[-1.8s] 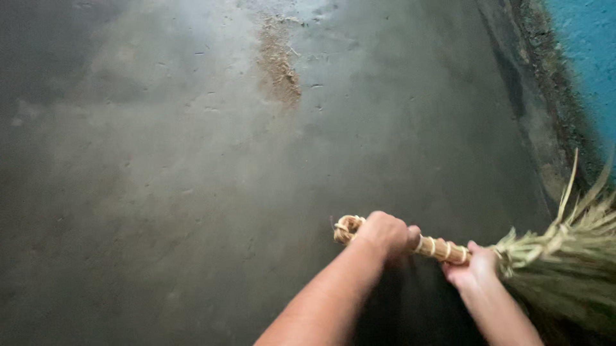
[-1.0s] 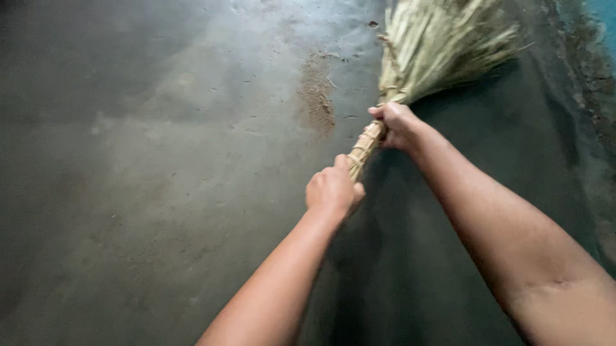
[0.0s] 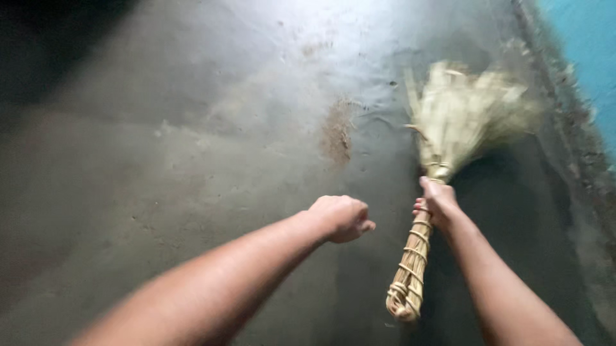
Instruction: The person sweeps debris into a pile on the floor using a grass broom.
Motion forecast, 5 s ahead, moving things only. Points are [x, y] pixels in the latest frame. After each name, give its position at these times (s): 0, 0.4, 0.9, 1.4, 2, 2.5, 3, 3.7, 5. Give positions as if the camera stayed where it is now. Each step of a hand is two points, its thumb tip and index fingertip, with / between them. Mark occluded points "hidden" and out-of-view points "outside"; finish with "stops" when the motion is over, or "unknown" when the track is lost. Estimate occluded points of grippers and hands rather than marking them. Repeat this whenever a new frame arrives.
grass broom: [441, 165] [471, 132] [366, 247] [332, 170] [410, 94] [374, 148] [360, 145] [223, 172] [244, 148]
left hand: [372, 231]/[360, 227] [401, 190]/[376, 190] [351, 208]/[326, 201] [299, 150]/[274, 155] [337, 135]/[314, 129] [316, 233]/[319, 219] [320, 209]/[319, 192] [269, 225]/[276, 213] [242, 190]/[243, 190]
right hand: [427, 180]/[426, 190] [456, 137]/[452, 150] [341, 208]/[331, 213] [274, 163]/[269, 169] [402, 123]/[410, 128] [395, 189]/[397, 184] [379, 168]/[382, 167] [266, 198]/[276, 193] [280, 200]/[289, 195]

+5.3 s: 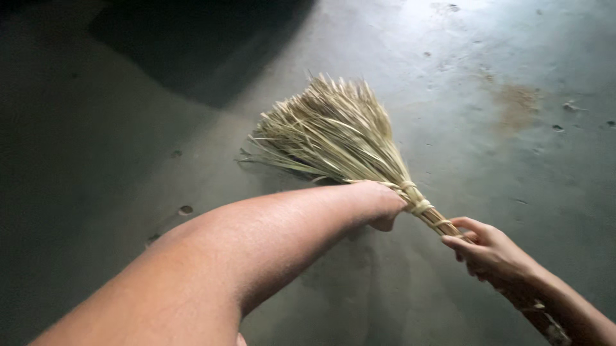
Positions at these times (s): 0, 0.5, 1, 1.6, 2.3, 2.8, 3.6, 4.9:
grass broom: [399, 188] [444, 154] [481, 114] [338, 139] [234, 147] [419, 104] [284, 87] [288, 114]
left hand: [381, 222]/[386, 218] [392, 217]/[405, 207] [454, 174]/[422, 180] [391, 152]/[391, 163] [278, 145]/[270, 161] [413, 164]/[399, 158] [331, 169]/[341, 179] [332, 164]/[313, 136]
right hand: [441, 240]/[444, 233] [456, 198]/[457, 204] [480, 157]/[480, 164] [398, 186]/[395, 161] [297, 176]/[301, 159] [421, 161]/[419, 170] [321, 142]/[323, 121] [336, 168]/[339, 148]

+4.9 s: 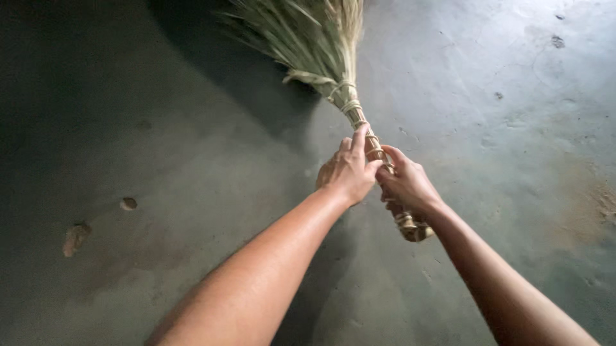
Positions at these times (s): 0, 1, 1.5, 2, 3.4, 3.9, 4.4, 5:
grass broom: [343, 92] [502, 118] [568, 117] outside outside outside outside outside
left hand: [379, 164]/[365, 125] [441, 202]/[433, 183] [449, 207]/[433, 186] [555, 263]/[518, 235] [545, 258]/[577, 226] [599, 250]/[588, 201] [614, 261]/[596, 231] [575, 229]/[598, 210]
right hand: [381, 169]/[390, 146] [483, 219]/[498, 217] [529, 218]/[534, 230] [579, 251]/[577, 261] [588, 218]/[589, 222] outside outside [573, 227]/[576, 228]

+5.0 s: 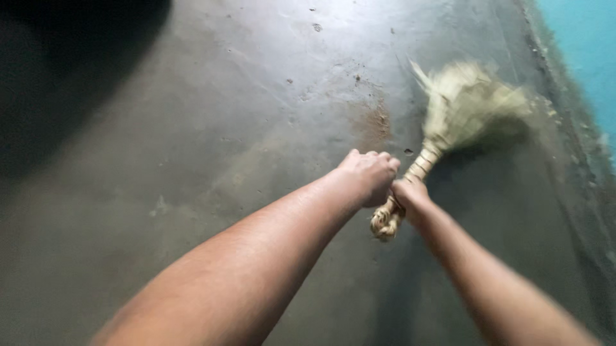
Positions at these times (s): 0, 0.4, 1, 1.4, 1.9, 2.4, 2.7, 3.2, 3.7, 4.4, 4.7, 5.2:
grass broom: [437, 142] [454, 100] [388, 150] [371, 142] [372, 133] [389, 139] [407, 130] [421, 217] [458, 146] [452, 178] [453, 147] [343, 191]
left hand: [380, 193]/[389, 173] [365, 215]/[372, 197] [363, 249]/[367, 226] [369, 233]/[354, 207] [361, 236]/[355, 210] [357, 221]/[350, 199] [355, 222]/[353, 201] [414, 271]/[419, 261] [400, 249]/[406, 230] [433, 245]/[439, 237] [425, 260]/[431, 246] [372, 249]/[379, 244]
right hand: [395, 187]/[399, 186] [457, 185]/[467, 185] [416, 217]/[428, 218] [386, 182]/[389, 186] [369, 164]/[371, 160] [382, 162]/[388, 168] [405, 144]/[413, 164] [445, 234]/[442, 230] [463, 170]/[469, 182] [470, 198]/[484, 202] [452, 163]/[468, 181] [375, 206]/[379, 205]

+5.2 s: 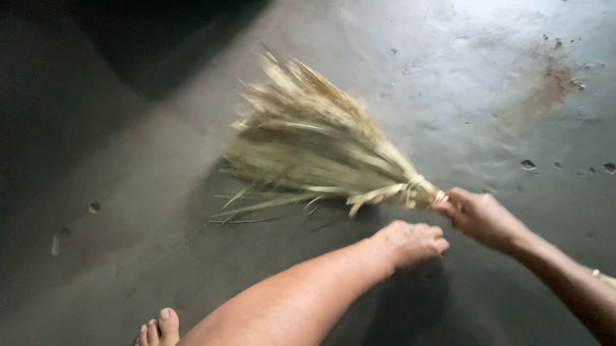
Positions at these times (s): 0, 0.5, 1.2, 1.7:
grass broom: [402, 186] [516, 115] [334, 135] [435, 127]
left hand: [427, 255]/[436, 251] [384, 228]/[399, 221] [339, 224]/[358, 207] [355, 194]/[358, 176]
right hand: [437, 208]/[443, 208] [491, 144]/[494, 157] [373, 204]/[378, 207] [443, 191]/[443, 201]

